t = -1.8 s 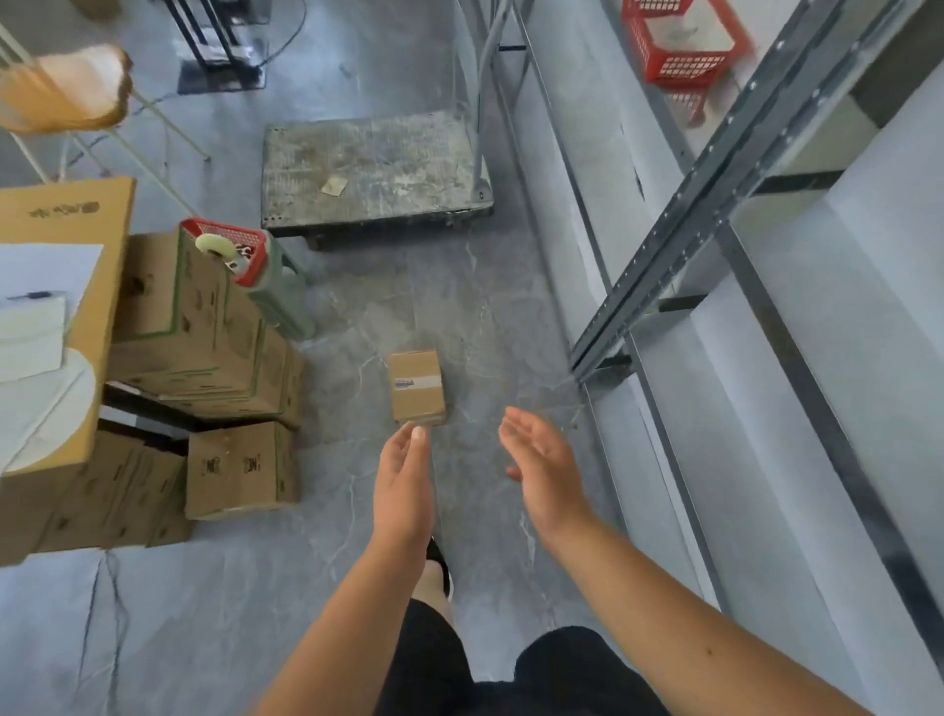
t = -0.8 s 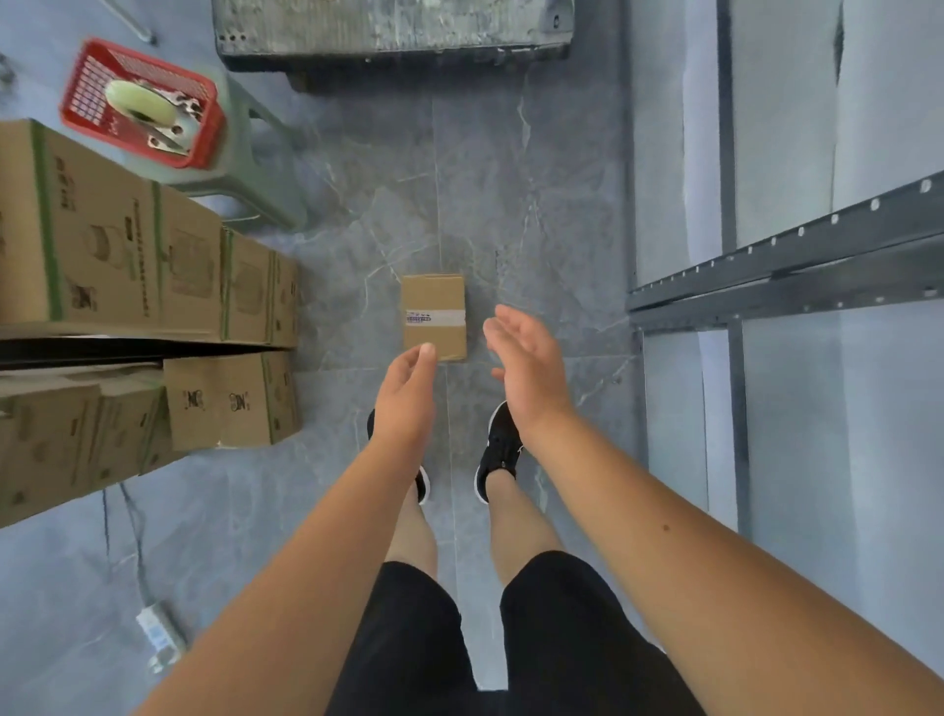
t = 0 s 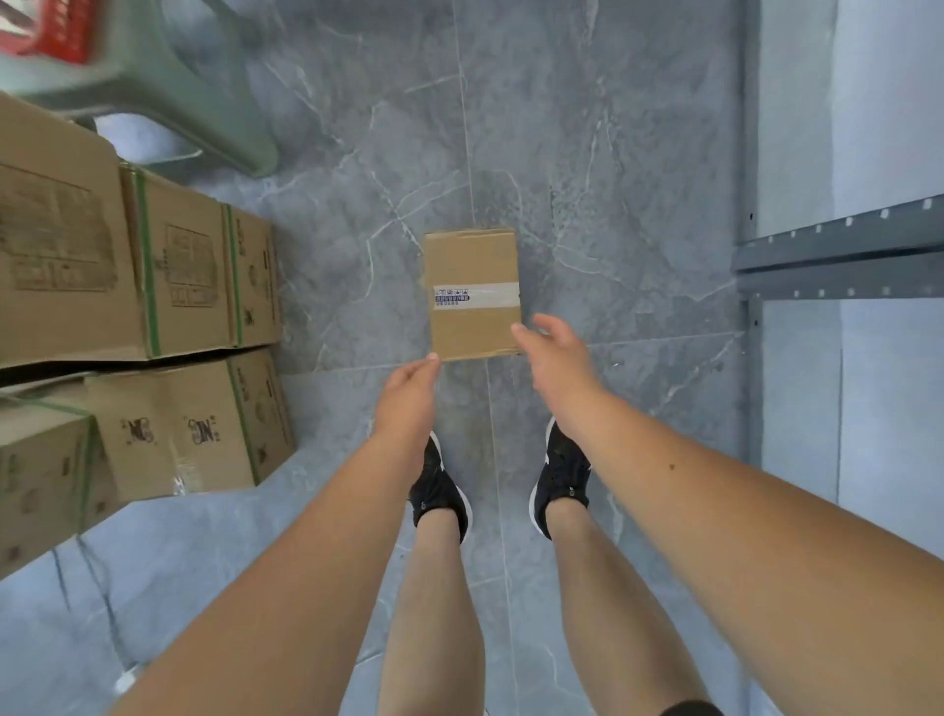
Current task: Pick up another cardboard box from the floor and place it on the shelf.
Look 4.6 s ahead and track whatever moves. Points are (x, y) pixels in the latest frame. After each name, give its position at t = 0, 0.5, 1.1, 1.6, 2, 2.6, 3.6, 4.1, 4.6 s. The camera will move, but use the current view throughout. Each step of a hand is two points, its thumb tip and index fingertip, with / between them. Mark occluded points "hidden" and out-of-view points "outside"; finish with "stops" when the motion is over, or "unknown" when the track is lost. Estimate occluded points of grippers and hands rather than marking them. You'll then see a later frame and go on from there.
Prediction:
small brown cardboard box with white tape and 济南 note: (472, 294) (472, 294) (471, 296) (486, 294) (495, 237) hidden hidden hidden hidden
left hand: (433, 354)/(431, 367) (442, 310)/(424, 312) (460, 286)/(445, 292) (461, 286)/(451, 286) (446, 233)/(441, 211) unknown
right hand: (513, 326)/(527, 321) (498, 294)/(521, 286) (488, 292)/(504, 276) (504, 295)/(516, 272) (556, 248)/(567, 178) unknown

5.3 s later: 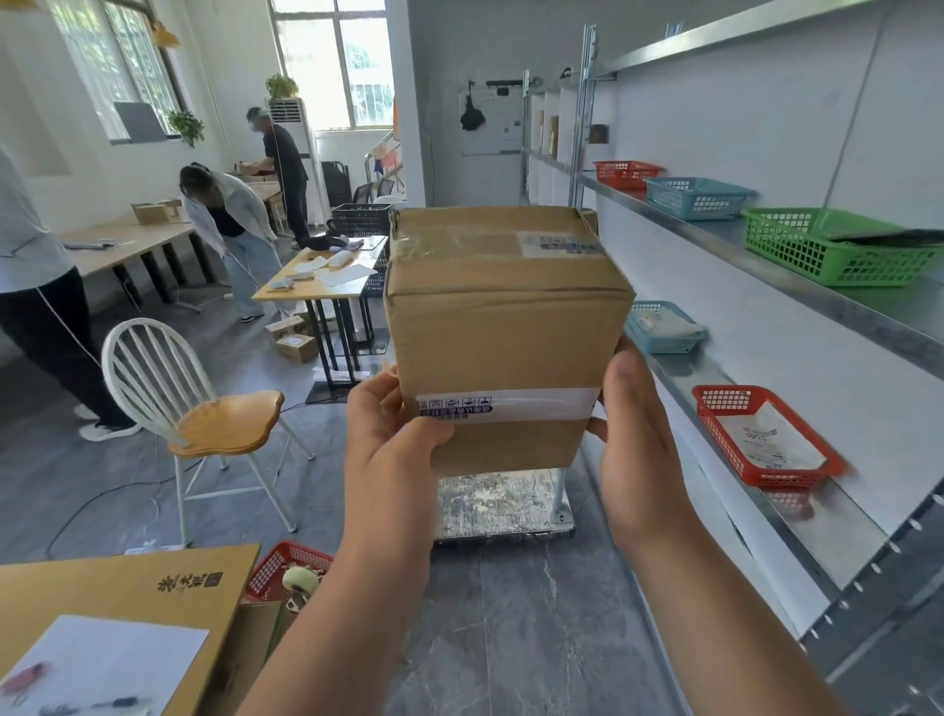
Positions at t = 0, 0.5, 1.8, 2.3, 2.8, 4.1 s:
small brown cardboard box with white tape and 济南 note: (504, 337) (505, 337) (499, 369) (499, 371) (477, 348) (460, 300)
left hand: (442, 427)/(425, 374) (366, 375)/(396, 359) (373, 321)/(439, 331) (392, 357)/(436, 354) (402, 379)/(399, 354) (380, 414)/(385, 368)
right hand: (615, 350)/(591, 307) (637, 349)/(588, 343) (614, 322)/(562, 324) (588, 346)/(560, 329) (533, 384)/(541, 322) (534, 326)/(568, 282)

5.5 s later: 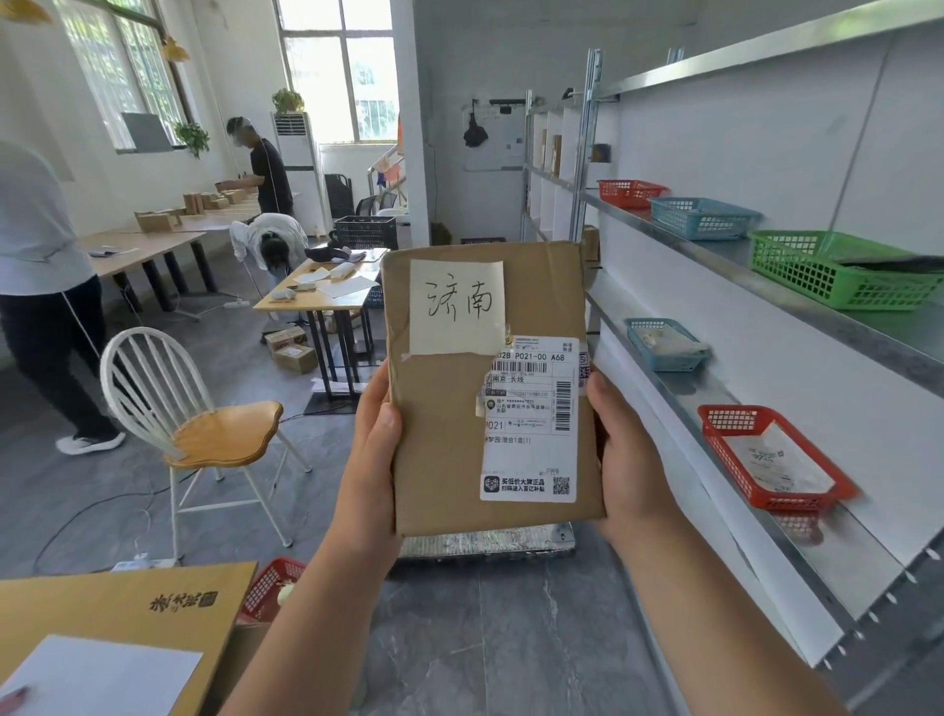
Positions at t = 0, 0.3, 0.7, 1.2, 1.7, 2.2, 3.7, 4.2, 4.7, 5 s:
small brown cardboard box with white tape and 济南 note: (493, 388) (500, 392) (502, 386) (515, 394) (672, 473) outside hidden hidden hidden hidden
left hand: (416, 392)/(409, 366) (421, 393)/(419, 366) (410, 378)/(438, 373) (417, 382)/(463, 381) (552, 443)/(603, 442) outside/(937, 693) unknown
right hand: (584, 381)/(543, 364) (588, 388)/(549, 370) (583, 378)/(549, 368) (610, 385)/(563, 372) (828, 515)/(752, 472) unknown

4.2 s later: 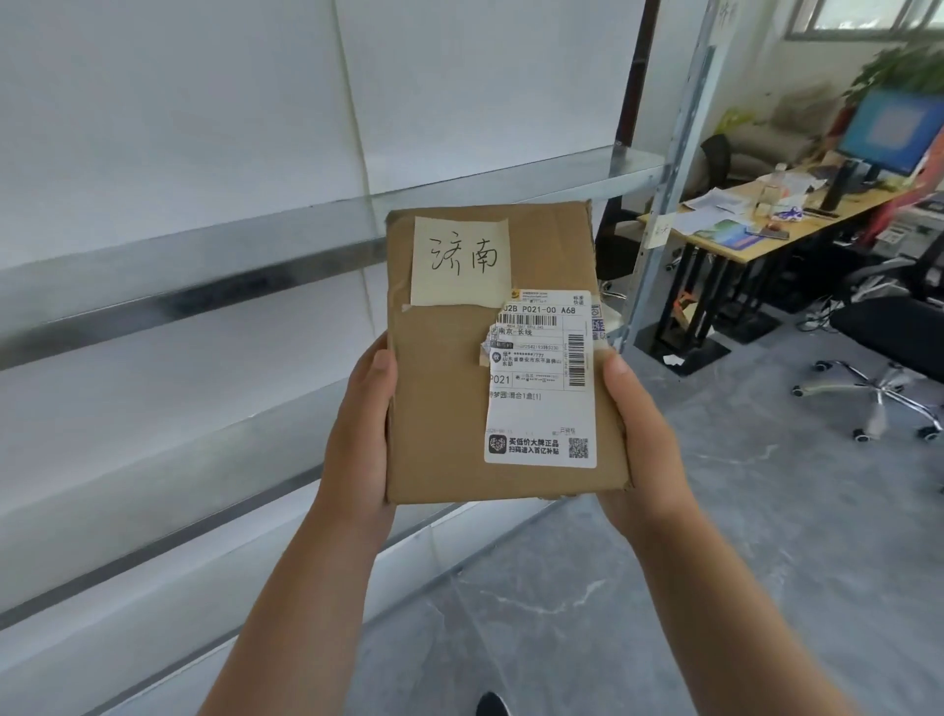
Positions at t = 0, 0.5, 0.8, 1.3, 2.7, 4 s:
small brown cardboard box with white tape and 济南 note: (501, 354) (580, 268) (604, 242) (659, 198) (709, 68) (660, 106)
left hand: (389, 341)/(420, 333) (498, 263)/(507, 258) (527, 240)/(532, 239) (602, 201)/(586, 205) (667, 63)/(635, 69) (589, 112)/(608, 121)
right hand: (595, 362)/(549, 341) (645, 271)/(602, 264) (662, 246)/(624, 237) (701, 195)/(662, 193) (748, 68)/(719, 62) (688, 99)/(681, 104)

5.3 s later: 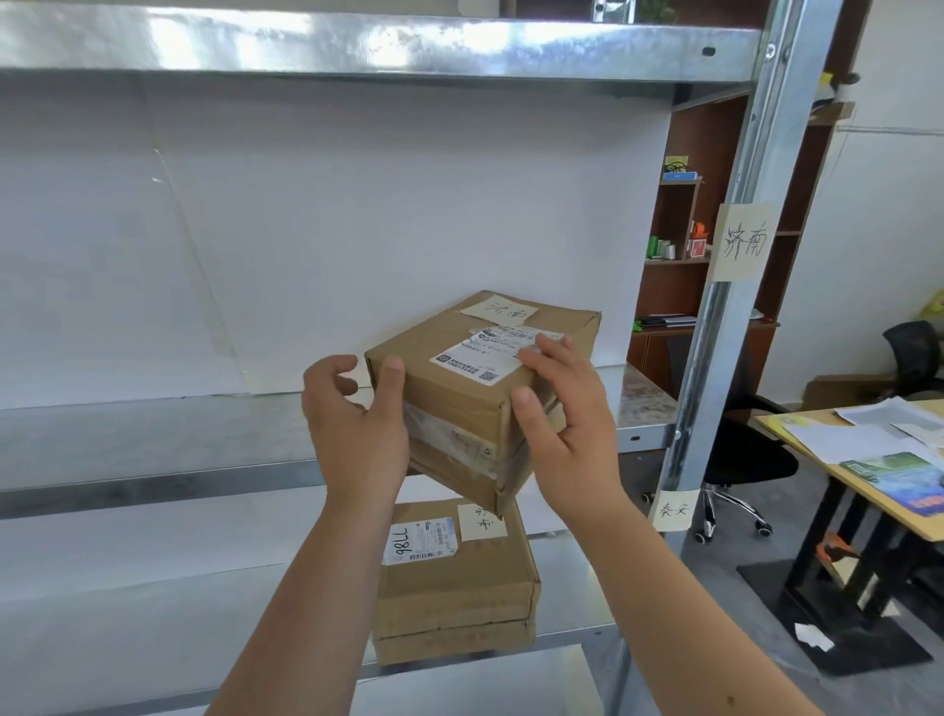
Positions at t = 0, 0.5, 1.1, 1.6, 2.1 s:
small brown cardboard box with white tape and 济南 note: (484, 387) (481, 361) (473, 352) (475, 353) (484, 357)
left hand: (387, 352)/(361, 353) (409, 373)/(382, 325) (399, 406)/(367, 360) (414, 419)/(373, 362) (471, 445)/(398, 397)
right hand: (520, 385)/(515, 353) (481, 381)/(478, 355) (534, 374)/(588, 326) (548, 391)/(593, 341) (537, 428)/(573, 368)

